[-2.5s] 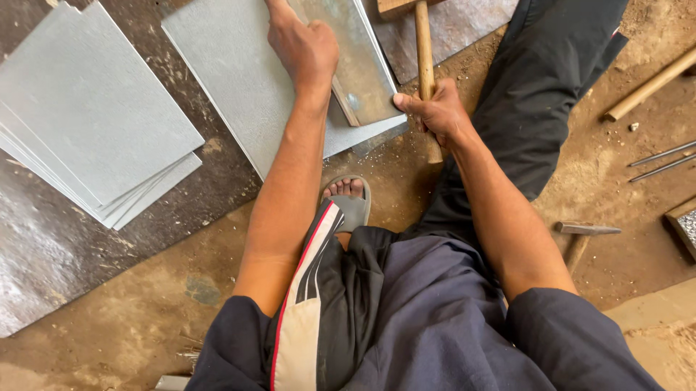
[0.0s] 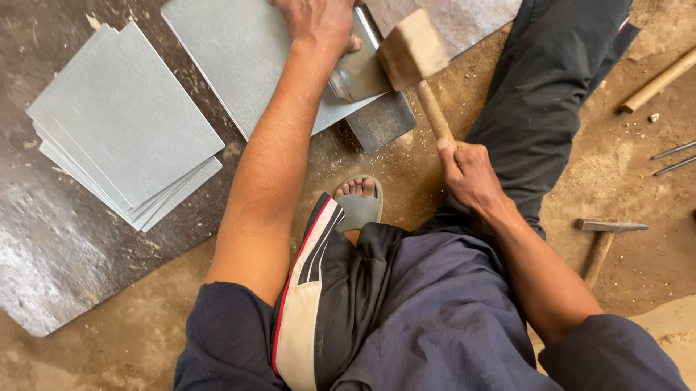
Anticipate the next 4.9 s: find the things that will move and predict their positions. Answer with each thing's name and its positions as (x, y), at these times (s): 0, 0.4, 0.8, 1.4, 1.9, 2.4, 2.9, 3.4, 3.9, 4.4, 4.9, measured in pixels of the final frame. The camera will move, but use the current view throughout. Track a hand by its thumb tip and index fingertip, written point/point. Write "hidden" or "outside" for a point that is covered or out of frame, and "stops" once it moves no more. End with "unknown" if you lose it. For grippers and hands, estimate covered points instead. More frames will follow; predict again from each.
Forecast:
wooden mallet: (420, 80) (457, 54) (495, 54) (452, 49) (454, 53) (454, 53) (454, 53) (454, 53) (454, 53) (459, 27) outside
long steel straightedge bar: (353, 38) (344, 21) (344, 22) (335, 24) (355, 40) (306, 28) (328, 75) (361, 72) stops
square galvanized metal sheet: (266, 43) (271, 39) (291, 60) (299, 61) (330, 58) (342, 50) (304, 86) (300, 87) (299, 82) stops
left hand: (348, 46)/(342, 6) (358, 52)/(354, 0) (343, 39)/(293, 1) (319, 58)/(293, 4) (322, 58)/outside (275, 76)/(267, 0) (327, 112)/(292, 76) (331, 60)/(282, 15) (372, 61)/outside (374, 74)/(380, 38) (376, 78)/(377, 38)
right hand: (447, 144)/(452, 166) (460, 130)/(456, 164) (467, 131)/(462, 165) (448, 64)/(473, 59) (415, 98)/(421, 94) outside/(429, 9) (406, 72)/(400, 42) (375, 87)/(382, 41) (397, 100)/(407, 59) (461, 98)/(458, 119) (427, 54)/(425, 91)

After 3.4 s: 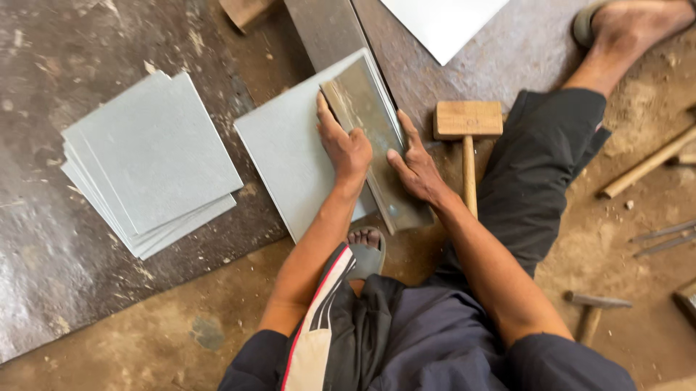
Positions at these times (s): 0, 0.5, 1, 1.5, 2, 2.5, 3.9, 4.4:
wooden mallet: (468, 136) (468, 136) (469, 120) (436, 65) (429, 54) (432, 55) (408, 92) (475, 76)
long steel straightedge bar: (378, 141) (384, 141) (383, 140) (381, 142) (381, 142) (381, 141) (385, 141) (361, 113)
square galvanized metal sheet: (324, 147) (324, 142) (324, 142) (325, 141) (324, 142) (324, 140) (327, 146) (299, 112)
left hand: (354, 128)/(319, 89) (389, 134)/(392, 85) (389, 144)/(397, 116) (391, 147)/(395, 116) (390, 146)/(394, 114) (396, 156)/(404, 117) (381, 128)/(365, 103) (339, 94)/(307, 65)
right hand: (390, 154)/(399, 118) (407, 167)/(418, 135) (463, 173)/(460, 190) (438, 134)/(433, 163) (432, 128)/(431, 154) (439, 126)/(437, 154) (428, 153)/(441, 175) (460, 148)/(446, 173)

